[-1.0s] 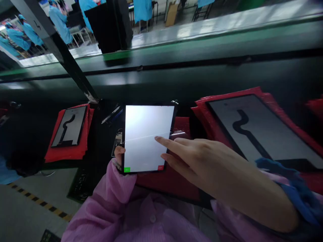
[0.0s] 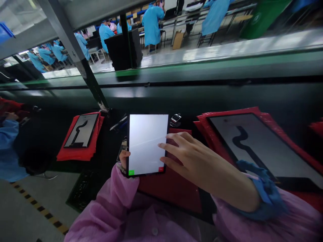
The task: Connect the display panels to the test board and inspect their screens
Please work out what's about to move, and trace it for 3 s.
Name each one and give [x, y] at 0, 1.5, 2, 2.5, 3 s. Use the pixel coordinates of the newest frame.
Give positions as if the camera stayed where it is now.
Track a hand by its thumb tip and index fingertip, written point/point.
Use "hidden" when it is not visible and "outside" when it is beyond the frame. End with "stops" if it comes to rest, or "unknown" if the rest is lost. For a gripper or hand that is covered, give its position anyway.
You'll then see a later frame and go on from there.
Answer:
display panel with lit white screen: [148, 145] [157, 147] [152, 144] [155, 147] [153, 149]
left hand: [131, 150]/[147, 141] [134, 160]/[144, 145] [134, 158]/[143, 140] [140, 163]/[143, 138] [141, 167]/[143, 143]
right hand: [162, 155]/[159, 146] [159, 152]/[164, 113] [152, 178]/[150, 135] unknown

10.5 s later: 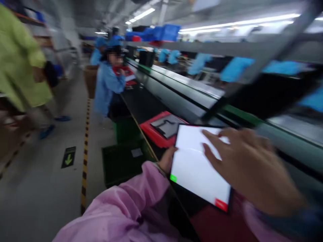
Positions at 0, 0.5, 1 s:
display panel with lit white screen: [202, 165] [222, 168] [235, 170]
left hand: [181, 148]/[186, 153] [198, 152]/[202, 152] [201, 157]/[209, 159]
right hand: [207, 141]/[205, 139] [216, 152]/[215, 144] [220, 159]/[222, 144]

